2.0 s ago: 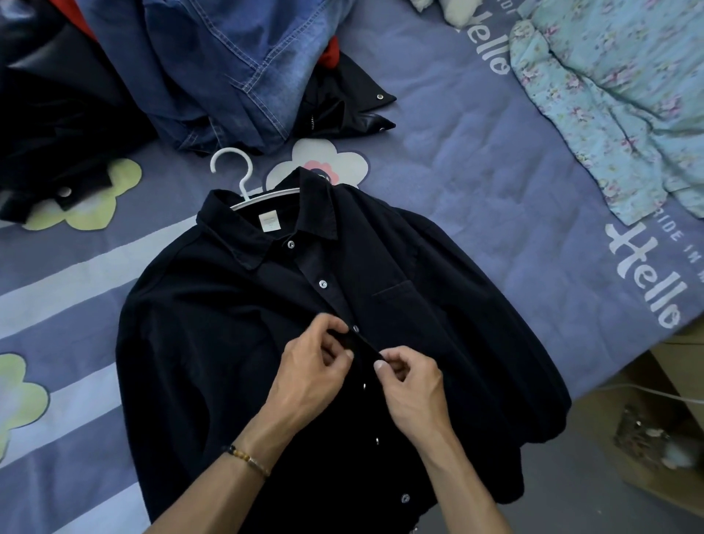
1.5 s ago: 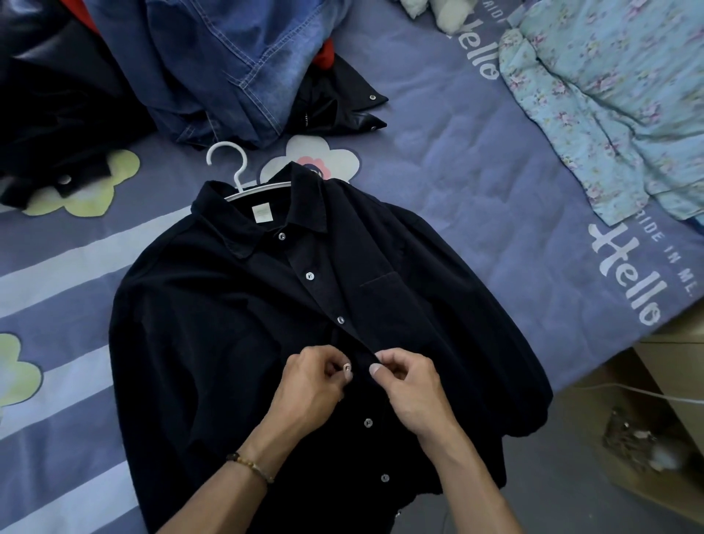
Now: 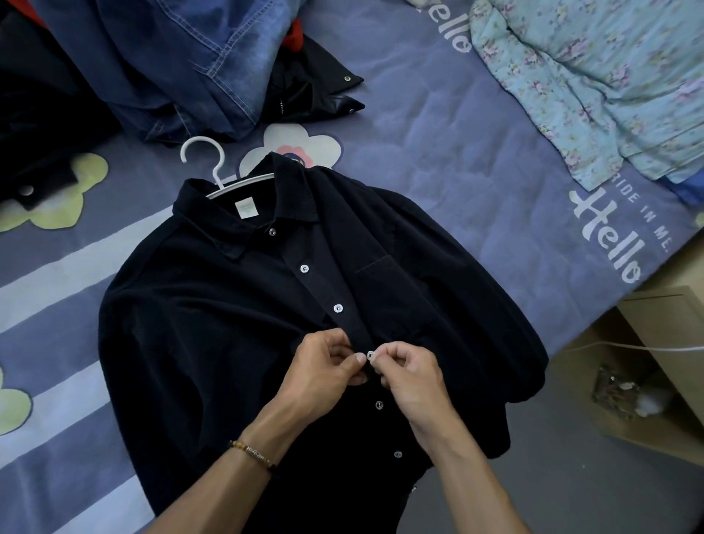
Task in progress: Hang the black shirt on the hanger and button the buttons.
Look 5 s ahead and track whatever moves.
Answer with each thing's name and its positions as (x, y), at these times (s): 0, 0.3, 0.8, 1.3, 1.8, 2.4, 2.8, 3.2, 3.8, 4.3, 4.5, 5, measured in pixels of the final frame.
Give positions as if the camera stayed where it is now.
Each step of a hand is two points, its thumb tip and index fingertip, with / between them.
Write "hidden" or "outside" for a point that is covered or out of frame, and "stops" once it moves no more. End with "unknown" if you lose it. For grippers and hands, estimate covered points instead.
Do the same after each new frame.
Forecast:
black button-up shirt: (324, 325) (319, 325) (326, 347) (348, 374) (348, 372) (340, 364) (340, 359) (335, 357) (334, 362) (349, 375) (350, 381) (348, 382)
left hand: (361, 355)/(360, 362) (365, 353)/(359, 343) (384, 393)/(383, 383) (414, 414)/(413, 419) (401, 405)/(410, 420) (396, 401)/(391, 421) (402, 405)/(398, 414) (399, 395)/(398, 404) (411, 429)/(411, 427) (456, 437)/(461, 444) (456, 441)/(461, 447) (447, 440)/(450, 456)
right hand: (369, 355)/(367, 366) (379, 403)/(386, 382) (416, 395)/(411, 395) (433, 412)/(420, 411) (422, 411)/(414, 421) (406, 408)/(410, 422) (407, 406)/(410, 419) (403, 442)/(422, 422) (452, 433)/(450, 434) (471, 443)/(471, 442) (468, 451)/(469, 451) (450, 449)/(453, 461)

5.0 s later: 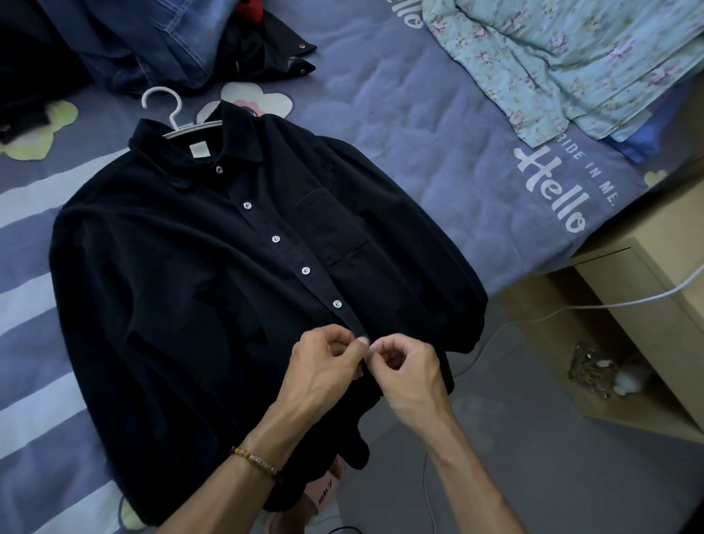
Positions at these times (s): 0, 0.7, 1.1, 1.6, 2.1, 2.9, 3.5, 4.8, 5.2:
black button-up shirt: (267, 281) (260, 278) (255, 283) (254, 279) (253, 279) (263, 277) (262, 280) (273, 286) (273, 286)
left hand: (361, 341)/(363, 353) (373, 341)/(367, 345) (383, 380)/(385, 365) (389, 382)/(391, 380) (359, 385)/(360, 393) (428, 384)/(425, 390) (429, 380)/(425, 385) (303, 299)/(303, 298) (147, 175)/(126, 161)
right hand: (365, 349)/(365, 358) (369, 367)/(390, 368) (416, 372)/(407, 366) (412, 362)/(401, 350) (377, 387)/(397, 372) (449, 369)/(443, 373) (440, 375)/(434, 387) (326, 280)/(334, 270) (196, 158)/(207, 151)

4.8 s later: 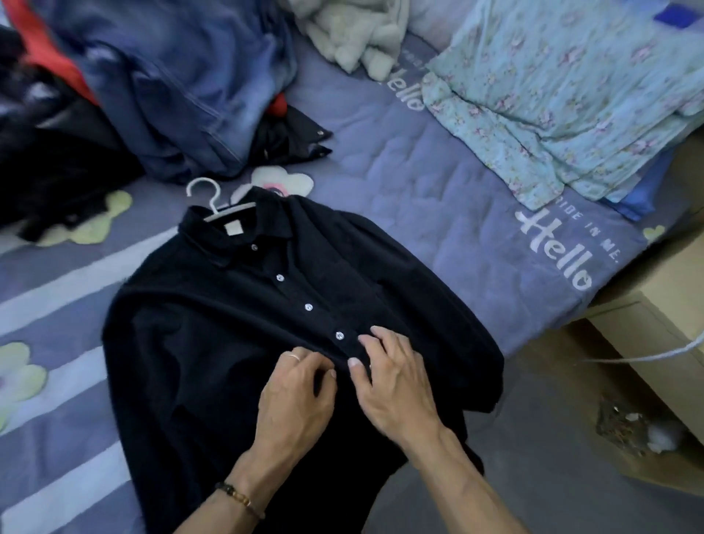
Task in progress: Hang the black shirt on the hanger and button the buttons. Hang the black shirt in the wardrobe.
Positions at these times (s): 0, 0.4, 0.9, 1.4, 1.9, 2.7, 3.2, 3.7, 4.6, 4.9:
black button-up shirt: (303, 341) (303, 341) (295, 340) (337, 291) hidden hidden hidden hidden hidden hidden
white plastic hanger: (218, 211) (218, 211) (225, 215) (310, 49) hidden hidden hidden hidden hidden hidden
left hand: (333, 372)/(333, 372) (193, 256)/(175, 244) (182, 251)/(183, 261) (161, 103)/(156, 143) unknown
right hand: (354, 356)/(359, 342) (237, 243)/(245, 234) (223, 224)/(237, 222) (286, 79)/(323, 93) unknown

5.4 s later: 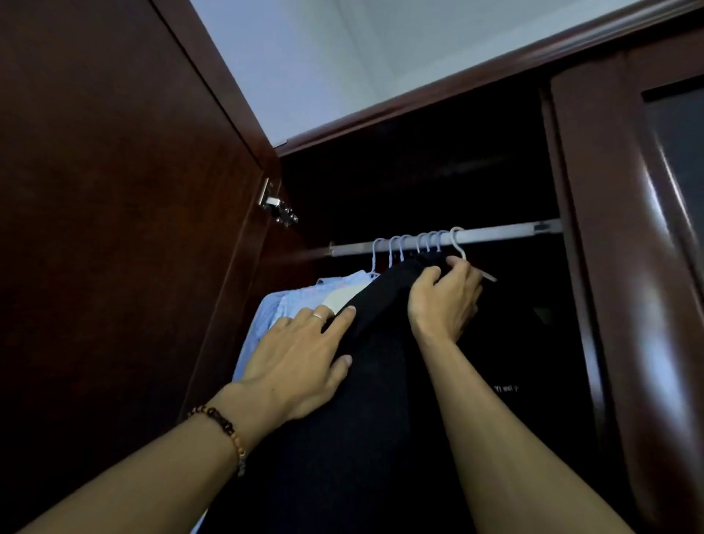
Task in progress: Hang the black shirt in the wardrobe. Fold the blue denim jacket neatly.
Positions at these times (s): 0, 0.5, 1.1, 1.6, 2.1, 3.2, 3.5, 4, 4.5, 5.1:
black button-up shirt: (380, 424) outside hidden hidden hidden hidden hidden hidden hidden hidden
white plastic hanger: (463, 258) (520, 248) hidden hidden hidden hidden hidden hidden hidden hidden
left hand: (355, 351)/(353, 299) outside unknown
right hand: (437, 269)/(449, 259) outside unknown

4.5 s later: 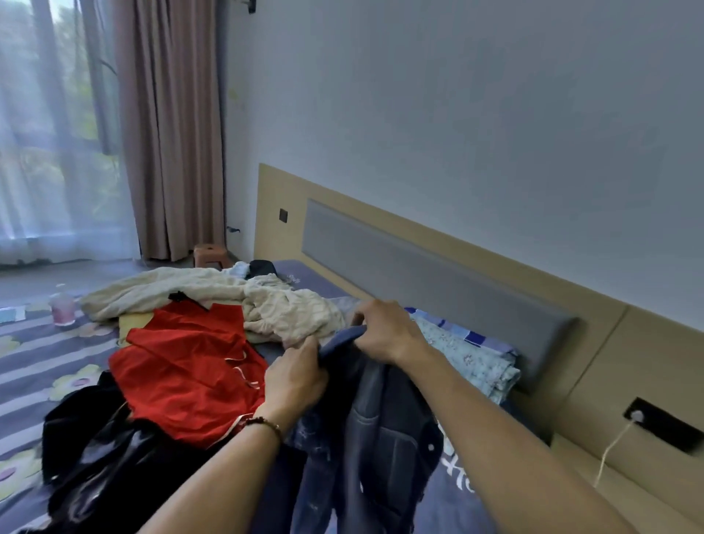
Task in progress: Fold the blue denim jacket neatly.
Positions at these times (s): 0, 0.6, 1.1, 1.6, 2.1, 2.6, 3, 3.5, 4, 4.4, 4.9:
blue denim jacket: (363, 440) (360, 445) (399, 515) outside (361, 516) outside (360, 522) (364, 499) (347, 531) (345, 517) (321, 528)
left hand: (319, 365)/(317, 351) (309, 333)/(308, 333) (352, 416)/(353, 402) (420, 407)/(391, 416) (312, 423)/(301, 417) outside/(346, 517) (381, 468)/(379, 452) (385, 451)/(379, 459) (311, 514)/(279, 525) outside/(283, 531) outside
right hand: (359, 333)/(354, 330) (467, 343)/(465, 339) (471, 425)/(469, 413) (529, 402)/(526, 403) (370, 413)/(374, 400) outside/(375, 522) (415, 453)/(428, 440) (416, 452)/(411, 447) (309, 487)/(294, 480) (290, 497)/(303, 497) (259, 476)/(253, 469)

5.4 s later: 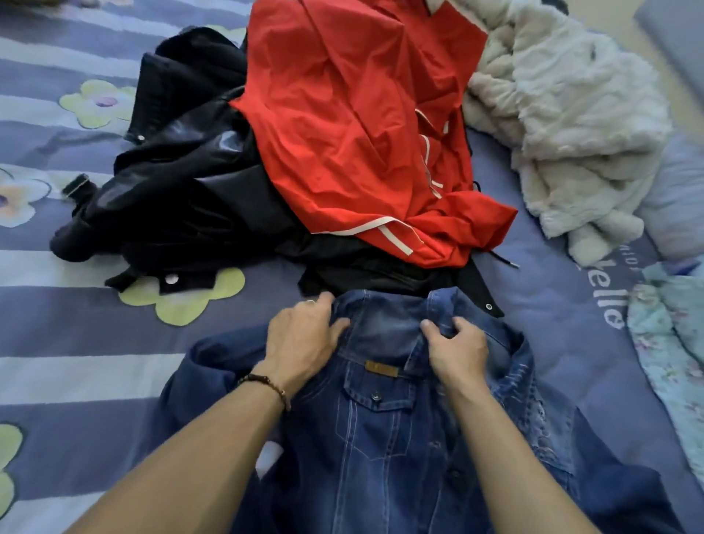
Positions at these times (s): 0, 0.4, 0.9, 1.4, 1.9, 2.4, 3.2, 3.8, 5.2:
blue denim jacket: (418, 462) (411, 483) (401, 459) (403, 458) (434, 467) (421, 462) (387, 444) (363, 460) (363, 460)
left hand: (349, 316)/(326, 297) (413, 315)/(441, 275) (428, 298)/(461, 256) (285, 438)/(281, 381) (81, 402)/(113, 361) outside outside outside (560, 479)/(574, 440)
right hand: (428, 317)/(439, 330) (519, 327)/(544, 327) (510, 322)/(520, 321) (471, 364)/(470, 357) (364, 506)/(416, 473) outside outside outside (648, 464)/(662, 447)

